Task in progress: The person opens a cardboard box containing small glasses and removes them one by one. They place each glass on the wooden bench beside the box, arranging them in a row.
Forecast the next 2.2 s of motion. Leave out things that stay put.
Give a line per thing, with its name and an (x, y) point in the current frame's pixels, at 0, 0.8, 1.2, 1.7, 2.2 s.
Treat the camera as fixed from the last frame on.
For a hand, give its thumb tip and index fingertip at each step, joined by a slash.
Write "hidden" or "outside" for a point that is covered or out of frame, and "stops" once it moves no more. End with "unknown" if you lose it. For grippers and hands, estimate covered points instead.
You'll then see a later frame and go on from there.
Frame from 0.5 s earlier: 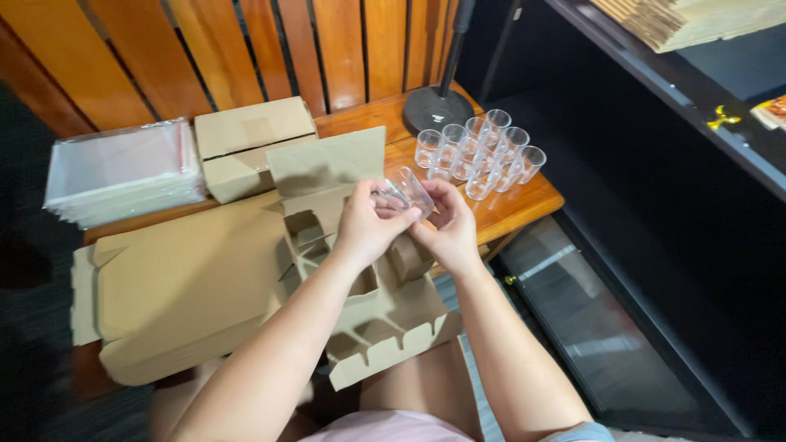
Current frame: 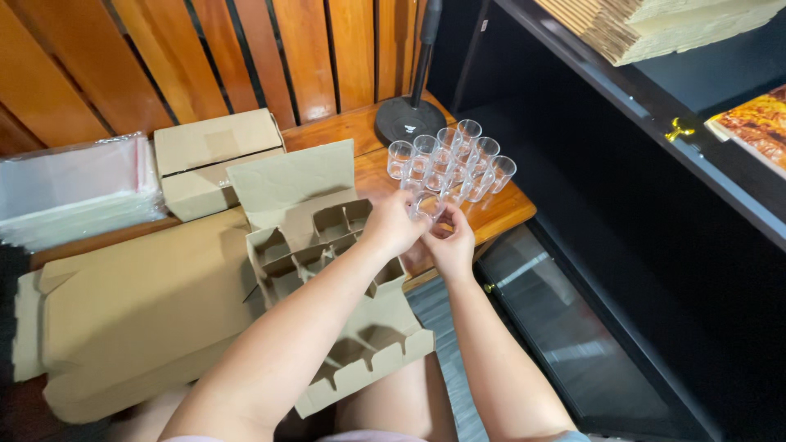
small clear glass: (421, 204) (412, 185) stops
small clear glass: (440, 221) (434, 203) (432, 201) (424, 203) (424, 203)
left hand: (429, 221)/(414, 202) (432, 207)/(417, 192) (433, 207)/(414, 195) (311, 305)/(308, 278) (308, 419)/(274, 415)
right hand: (420, 221)/(440, 202) (422, 212)/(443, 203) (423, 216)/(446, 206) (447, 298)/(450, 292) (436, 356)/(447, 354)

